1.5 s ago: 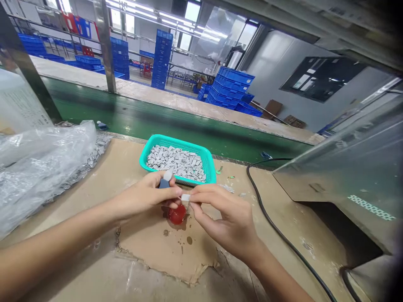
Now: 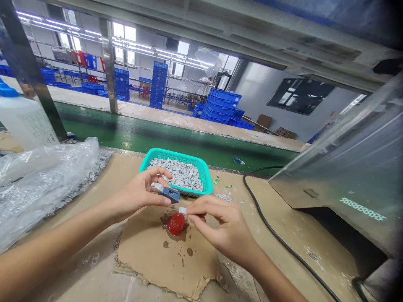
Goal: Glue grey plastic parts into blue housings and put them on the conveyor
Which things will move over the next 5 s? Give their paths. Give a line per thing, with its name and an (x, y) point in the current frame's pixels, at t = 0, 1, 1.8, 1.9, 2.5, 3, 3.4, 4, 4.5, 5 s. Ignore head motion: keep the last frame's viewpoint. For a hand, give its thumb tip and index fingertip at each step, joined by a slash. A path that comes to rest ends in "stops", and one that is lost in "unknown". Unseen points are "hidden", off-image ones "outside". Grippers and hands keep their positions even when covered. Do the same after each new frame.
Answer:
blue housing with grey tip: (167, 193) (168, 191) (139, 146) (139, 137) (120, 140) stops
blue housing with grey tip: (239, 160) (239, 160) (239, 160) (239, 160) (239, 160) (207, 121) (186, 161) (176, 164) (177, 165) (179, 167)
small grey plastic part: (183, 211) (176, 190) hidden hidden hidden hidden hidden hidden hidden hidden
small grey plastic part: hidden hidden hidden hidden (215, 184) (211, 180) (190, 203) (183, 215) (181, 217) (184, 206)
left hand: (173, 201)/(171, 177) (176, 197)/(167, 175) (145, 145)/(146, 135) (143, 142)/(144, 131) (197, 146)/(197, 142) (191, 133)/(191, 130) (178, 168)/(183, 162) (180, 171)/(183, 168) stops
right hand: (195, 210)/(187, 217) (185, 195)/(176, 197) (182, 172)/(180, 169) (178, 170)/(177, 166) (214, 186)/(210, 184) (211, 185)/(205, 178) (193, 207)/(188, 204) (188, 217)/(182, 220) (188, 220)/(179, 224) (192, 210)/(184, 215)

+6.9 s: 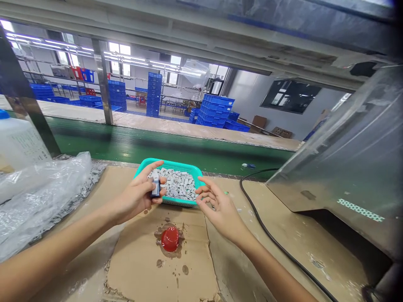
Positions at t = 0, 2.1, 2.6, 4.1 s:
blue housing with grey tip: (155, 185) (105, 155) stops
blue housing with grey tip: (248, 166) hidden (164, 177) (165, 197)
small grey plastic part: hidden (243, 150) (171, 189) (175, 235)
right hand: (198, 198)/(197, 179) (244, 151)/(243, 148) (175, 189)/(169, 190) (183, 239)/(175, 242)

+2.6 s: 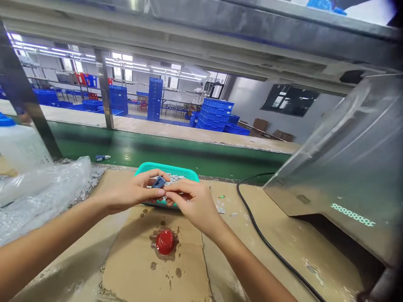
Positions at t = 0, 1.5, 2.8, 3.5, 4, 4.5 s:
blue housing with grey tip: (159, 182) (159, 201) (164, 213) (164, 215) (157, 196) (156, 191)
small grey plastic part: (165, 194) (168, 238) (167, 210) (163, 214) hidden hidden
left hand: (168, 190)/(170, 183) (156, 217)/(166, 192) (161, 222)/(155, 225) (162, 222)/(157, 224) (156, 199)/(158, 195) (152, 187)/(159, 183)
right hand: (168, 193)/(162, 194) (176, 242)/(169, 246) (175, 213)/(170, 217) (171, 218)/(162, 221) (181, 204)/(176, 191) (178, 195)/(167, 194)

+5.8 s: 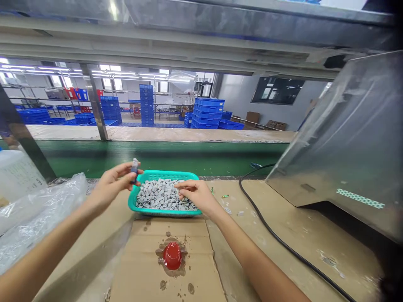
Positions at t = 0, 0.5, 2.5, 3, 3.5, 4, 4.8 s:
blue housing with grey tip: (134, 171) (126, 171) (46, 172) stops
small grey plastic part: hidden hidden hidden hidden (194, 209) (178, 246) (177, 246)
left hand: (139, 174)/(141, 167) (126, 175)/(125, 164) unknown

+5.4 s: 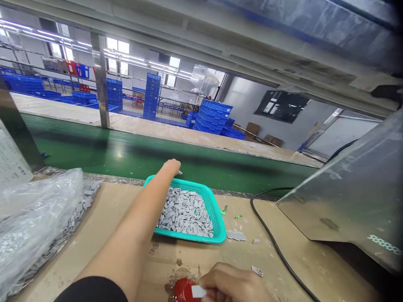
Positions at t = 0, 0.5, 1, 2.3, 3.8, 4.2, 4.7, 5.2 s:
blue housing with grey tip: (179, 173) (146, 229) outside hidden hidden (162, 166) (127, 164) (127, 164)
small grey plastic part: (195, 289) (196, 288) (201, 259) (172, 260) hidden hidden hidden hidden
left hand: (187, 162)/(186, 159) (153, 191)/(161, 187) (176, 273)/(168, 249) (174, 282)/(169, 269) outside/(197, 292) (160, 172)/(158, 169) (132, 171)/(129, 153) (129, 173)/(125, 155)

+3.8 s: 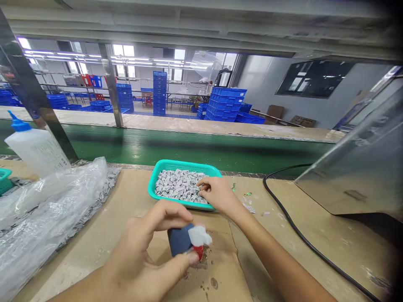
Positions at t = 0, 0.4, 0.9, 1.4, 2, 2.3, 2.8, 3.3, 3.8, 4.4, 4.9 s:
blue housing with grey tip: (188, 239) (165, 145) (139, 146) stops
small grey plastic part: hidden hidden hidden hidden hidden hidden hidden (206, 180) (213, 228) (197, 245) (197, 245)
left hand: (190, 245)/(193, 219) (168, 154)/(166, 152) (146, 160)/(142, 145) (143, 162)/(138, 147) (148, 163)/(147, 153) (153, 163)/(152, 159) (154, 166)/(153, 163) (151, 165)/(153, 159) (154, 164)/(152, 157) (152, 164)/(152, 157) (149, 166)/(152, 157)
right hand: (205, 191)/(195, 188) (207, 193)/(198, 195) (214, 196)/(199, 193) (204, 193)/(196, 192) (204, 182)/(203, 180) (205, 177)/(208, 177) (205, 174)/(203, 172) (204, 182)/(201, 178) (217, 233)/(212, 227) (214, 229)/(208, 233) (205, 255)/(206, 255)

